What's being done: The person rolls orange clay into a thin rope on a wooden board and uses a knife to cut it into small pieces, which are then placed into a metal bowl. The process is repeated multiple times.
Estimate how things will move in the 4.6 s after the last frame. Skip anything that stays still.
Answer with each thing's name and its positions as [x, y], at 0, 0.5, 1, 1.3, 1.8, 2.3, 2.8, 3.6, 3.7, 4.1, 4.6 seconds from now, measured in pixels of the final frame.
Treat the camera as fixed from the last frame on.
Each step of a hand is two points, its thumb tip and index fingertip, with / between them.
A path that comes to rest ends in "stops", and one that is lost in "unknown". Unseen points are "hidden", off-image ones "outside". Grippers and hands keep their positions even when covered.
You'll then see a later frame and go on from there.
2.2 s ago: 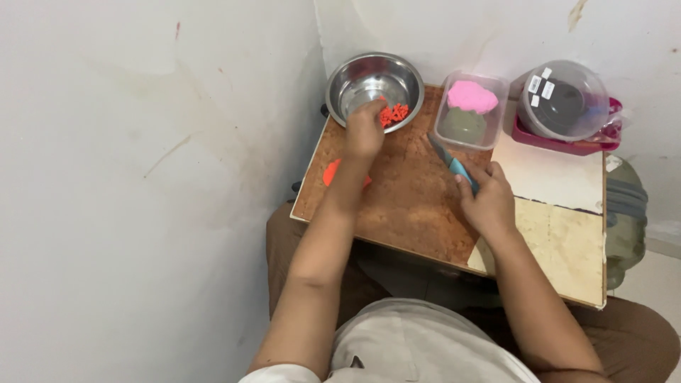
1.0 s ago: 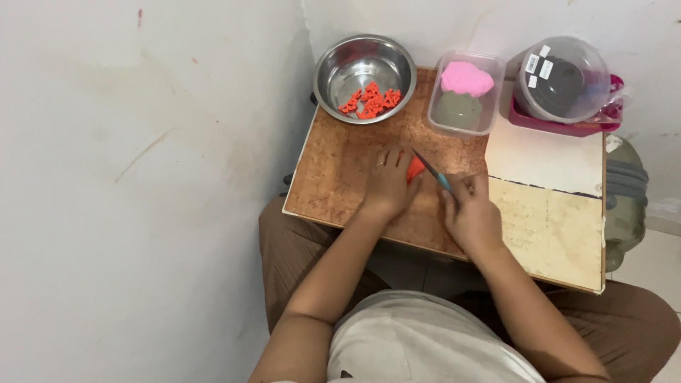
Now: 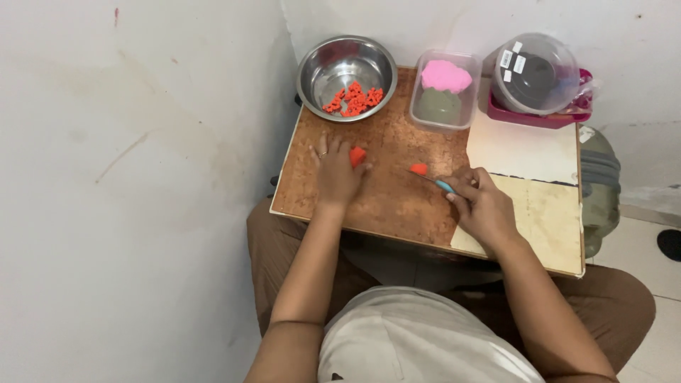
knife with blue handle: [439, 183] [440, 191] [475, 164] [482, 166] stops
large orange clay lump: [351, 157] [338, 160] [338, 160] [346, 161] [347, 160] [349, 160] [347, 159] [315, 176] stops
orange clay piece: [418, 168] [410, 166] [405, 170] hidden hidden hidden hidden [404, 209] [418, 226] [406, 176] [422, 189]
left hand: [368, 163]/[354, 144] [413, 171]/[410, 164] [376, 153]/[373, 143] [361, 148]/[358, 138] [365, 153]/[359, 147] [370, 153]/[359, 149] [363, 151]/[356, 151] [341, 158]/[341, 148] [340, 157]/[338, 152] [346, 144]/[333, 146] [338, 135]/[333, 147]
right hand: [450, 196]/[445, 182] [457, 204]/[448, 189] [487, 176]/[478, 160] [394, 150]/[393, 144] [386, 156]/[389, 141] [412, 209]/[413, 172] [381, 167]/[384, 135] [395, 191]/[396, 157] [412, 213]/[410, 177] [373, 138]/[382, 107] [373, 184]/[378, 151]

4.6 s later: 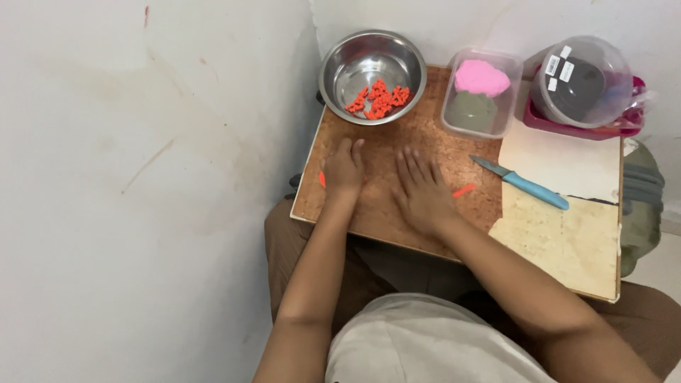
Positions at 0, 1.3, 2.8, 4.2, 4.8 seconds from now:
orange clay piece: [447, 198] [433, 192] [434, 197] [450, 213] [427, 184]
left hand: [361, 137]/[355, 148] [375, 164]/[358, 149] [370, 159]/[366, 139] stops
right hand: [395, 189]/[402, 154] [401, 143]/[405, 123] [407, 163]/[406, 132] [417, 215]/[416, 179] [452, 159]/[455, 153]

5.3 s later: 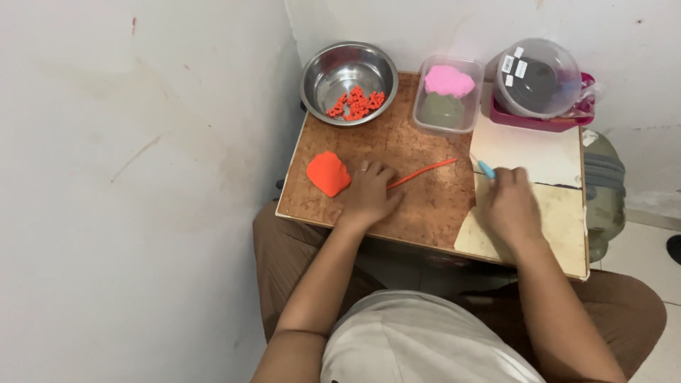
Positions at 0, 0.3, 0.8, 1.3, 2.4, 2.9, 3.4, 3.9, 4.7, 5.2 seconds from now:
knife with blue handle: [486, 170] [431, 196] [425, 185] [437, 162] [446, 169] [431, 174] [430, 166] [424, 157] [431, 175] [426, 164]
orange clay piece: [417, 172] [415, 173] [433, 161] [424, 169] [486, 152] stops
short orange clay rope: hidden hidden [386, 176] [392, 169] [411, 164] [404, 162] stops
left hand: [401, 192]/[394, 178] [403, 183]/[400, 180] [399, 170]/[393, 170] [378, 150]/[372, 141] [415, 175]/[412, 160] [402, 166]/[410, 155] [404, 164]/[406, 159] [404, 164]/[404, 159] stops
right hand: [486, 183]/[491, 175] [437, 211]/[442, 200] [430, 197]/[435, 188] [436, 170]/[437, 162] [448, 178]/[453, 174] [435, 189]/[438, 172] [434, 180]/[435, 164] [428, 174]/[429, 155] [437, 190]/[437, 176] [430, 177]/[430, 160]

